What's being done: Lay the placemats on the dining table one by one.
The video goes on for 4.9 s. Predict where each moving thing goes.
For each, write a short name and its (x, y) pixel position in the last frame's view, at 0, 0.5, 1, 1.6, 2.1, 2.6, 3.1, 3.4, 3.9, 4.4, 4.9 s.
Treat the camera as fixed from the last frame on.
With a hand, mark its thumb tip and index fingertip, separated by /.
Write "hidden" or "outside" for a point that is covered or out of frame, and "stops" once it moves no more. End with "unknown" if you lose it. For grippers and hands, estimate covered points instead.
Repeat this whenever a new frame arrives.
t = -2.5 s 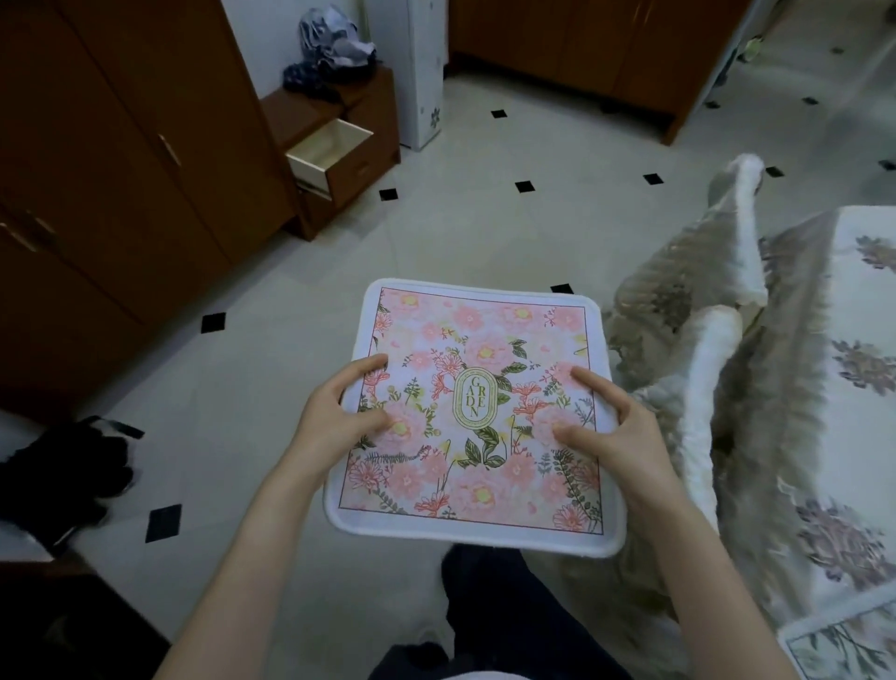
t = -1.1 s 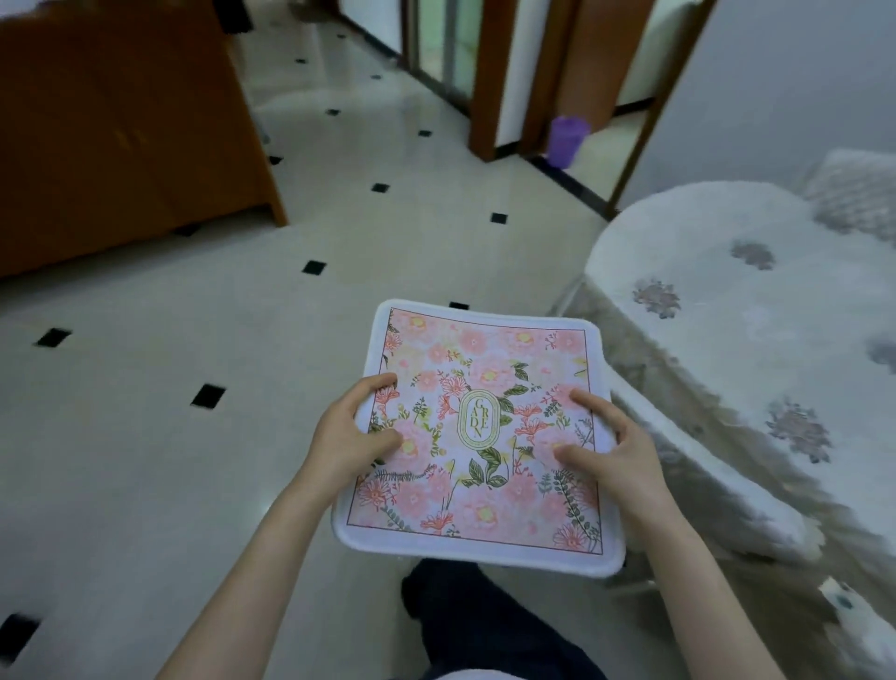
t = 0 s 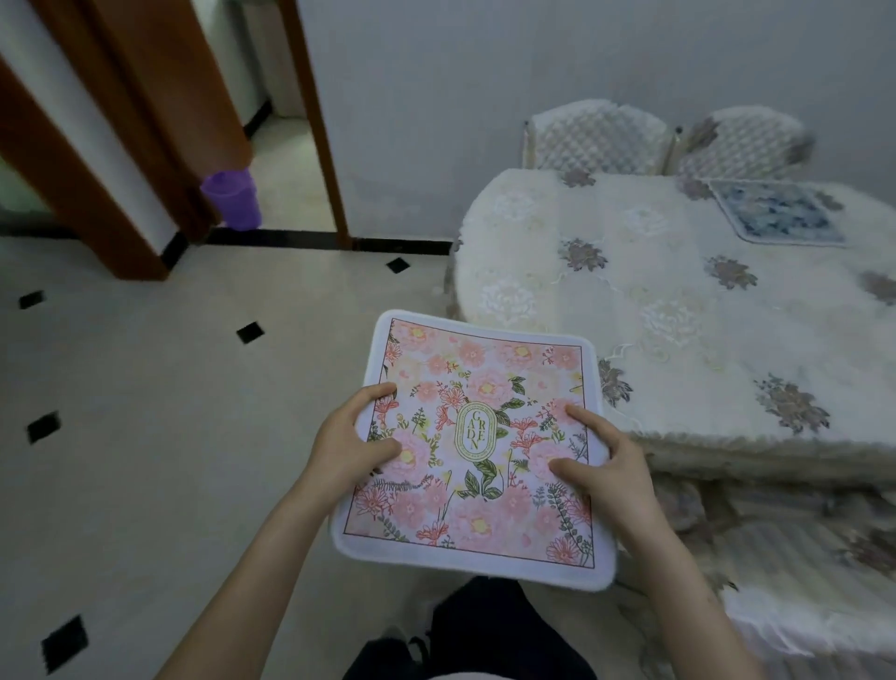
pink floral placemat: (476, 435) (534, 360) (611, 350) (633, 367) (628, 377) stops
left hand: (395, 444)/(397, 388) (476, 322)/(498, 285) (581, 288)/(617, 271) (615, 304)/(650, 298) (616, 314)/(634, 308) (671, 341)/(691, 344) (668, 313)/(687, 304) (656, 314)/(676, 308) (604, 334)/(626, 330) (589, 312)/(614, 309) (635, 259)/(632, 277)
right hand: (553, 468)/(561, 410) (582, 390)/(608, 357) (633, 377)/(675, 372) (645, 383)/(682, 386) (646, 388)/(677, 406) (679, 331)/(705, 345) (704, 384)/(739, 403) (693, 364)/(725, 388) (609, 341)/(637, 355) (614, 375)/(649, 389) (633, 326)/(649, 332)

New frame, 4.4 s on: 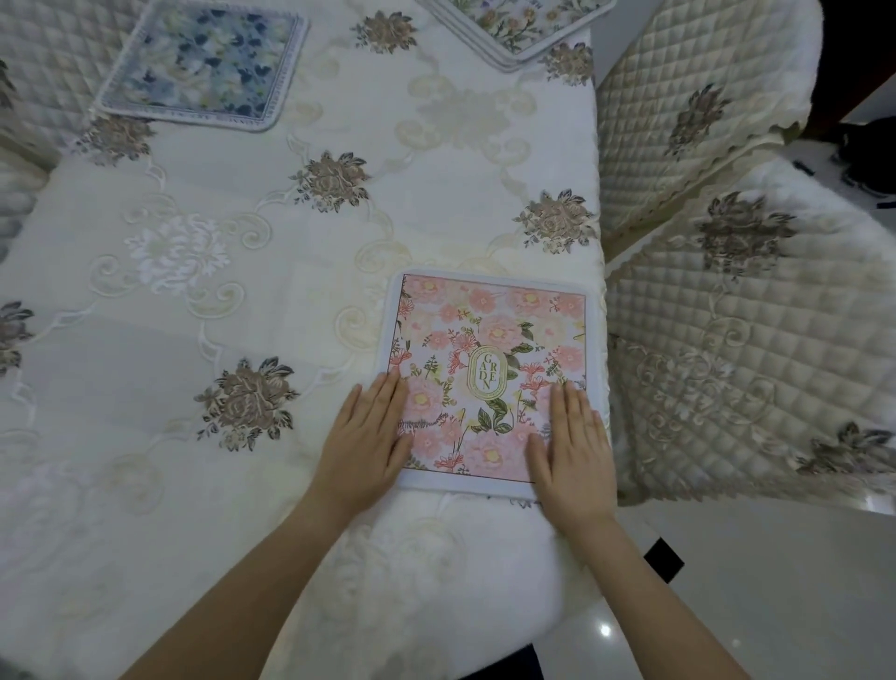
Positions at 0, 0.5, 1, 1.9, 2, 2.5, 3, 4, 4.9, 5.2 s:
left hand: (406, 431)/(399, 382) (439, 402)/(438, 395) outside/(697, 656) outside outside outside outside outside outside outside
right hand: (538, 433)/(561, 388) (589, 453)/(592, 422) outside outside outside outside outside outside outside outside

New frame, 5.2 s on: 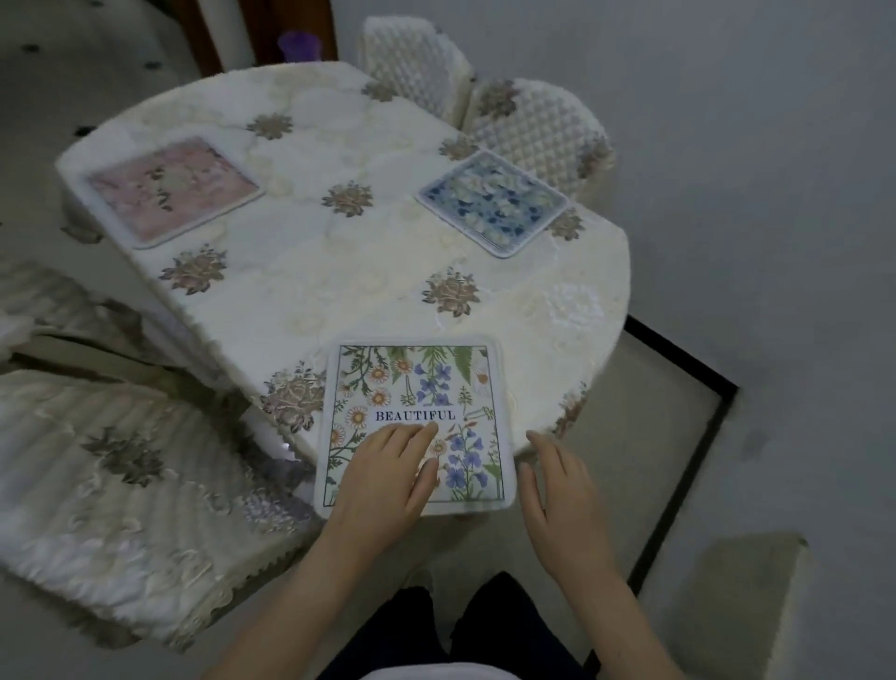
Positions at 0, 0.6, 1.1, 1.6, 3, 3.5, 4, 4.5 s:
wildflower placemat with BEAUTIFUL in capitals: (416, 416) (418, 412) (417, 415) (417, 414) outside outside outside outside
left hand: (434, 456)/(434, 431) (398, 426)/(367, 391) (362, 432)/(341, 392) (361, 446)/(350, 402) outside outside outside outside
right hand: (524, 464)/(522, 435) (471, 409)/(472, 383) (469, 418)/(472, 385) (479, 422)/(472, 383) outside outside outside outside

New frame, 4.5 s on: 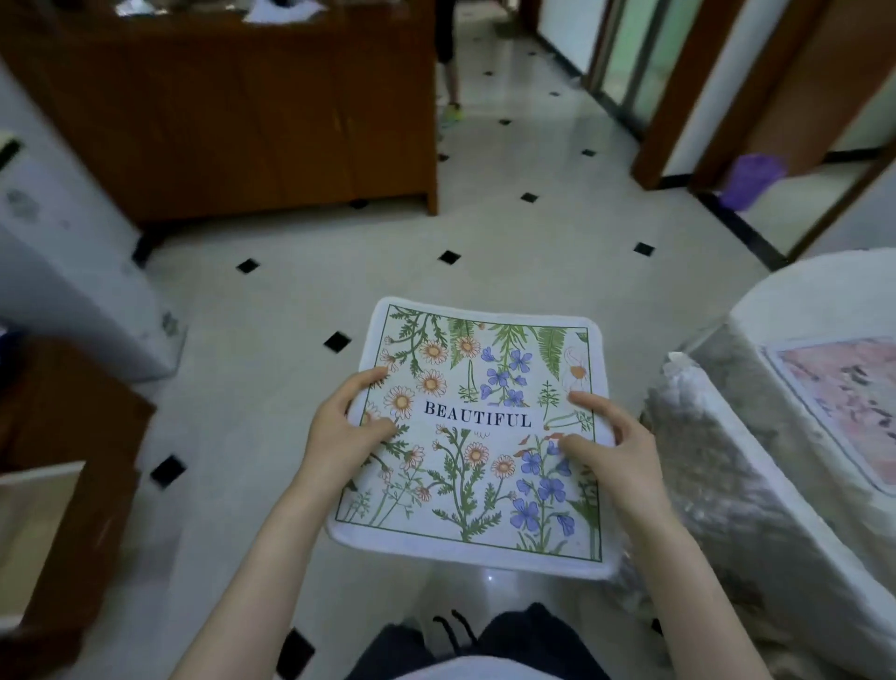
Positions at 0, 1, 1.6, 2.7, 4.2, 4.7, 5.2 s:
wildflower placemat with BEAUTIFUL in capitals: (477, 418) (661, 219) (728, 163) outside outside outside outside
left hand: (397, 425)/(392, 371) (618, 191)/(638, 167) (701, 135)/(728, 118) outside outside outside outside
right hand: (561, 442)/(569, 395) (700, 244)/(725, 228) (746, 183)/(776, 173) outside outside outside outside

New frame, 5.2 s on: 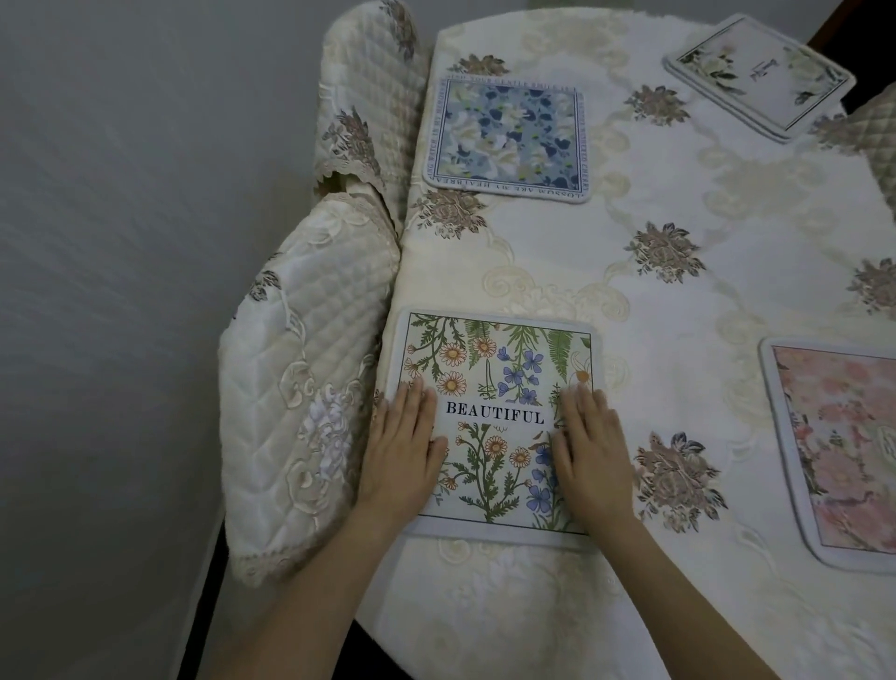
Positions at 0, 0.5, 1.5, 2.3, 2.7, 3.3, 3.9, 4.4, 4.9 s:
left hand: (440, 432)/(426, 388) (498, 366)/(492, 318) (495, 426)/(480, 376) (448, 459)/(430, 411) (495, 495)/(485, 448) outside outside unknown
right hand: (559, 431)/(569, 389) (474, 346)/(482, 311) (498, 405)/(515, 365) (554, 465)/(560, 419) (631, 503)/(630, 455) outside outside unknown

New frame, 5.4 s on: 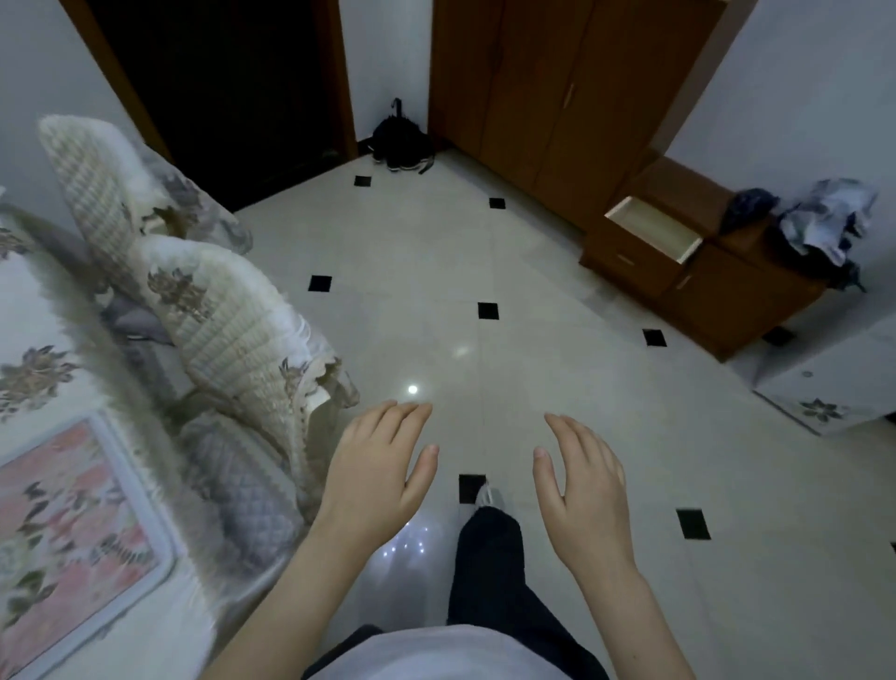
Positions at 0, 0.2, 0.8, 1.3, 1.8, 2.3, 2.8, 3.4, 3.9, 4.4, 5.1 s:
left hand: (430, 442)/(424, 413) (454, 321)/(442, 305) (386, 189)/(369, 183) (298, 83)/(283, 84) (222, 23)/(206, 30) (97, 21)/(79, 31) outside outside outside outside outside
right hand: (546, 451)/(546, 419) (543, 318)/(536, 303) (429, 170)/(419, 169) (340, 66)/(334, 72) (244, 5)/(232, 15) outside/(98, 13) outside outside outside outside outside

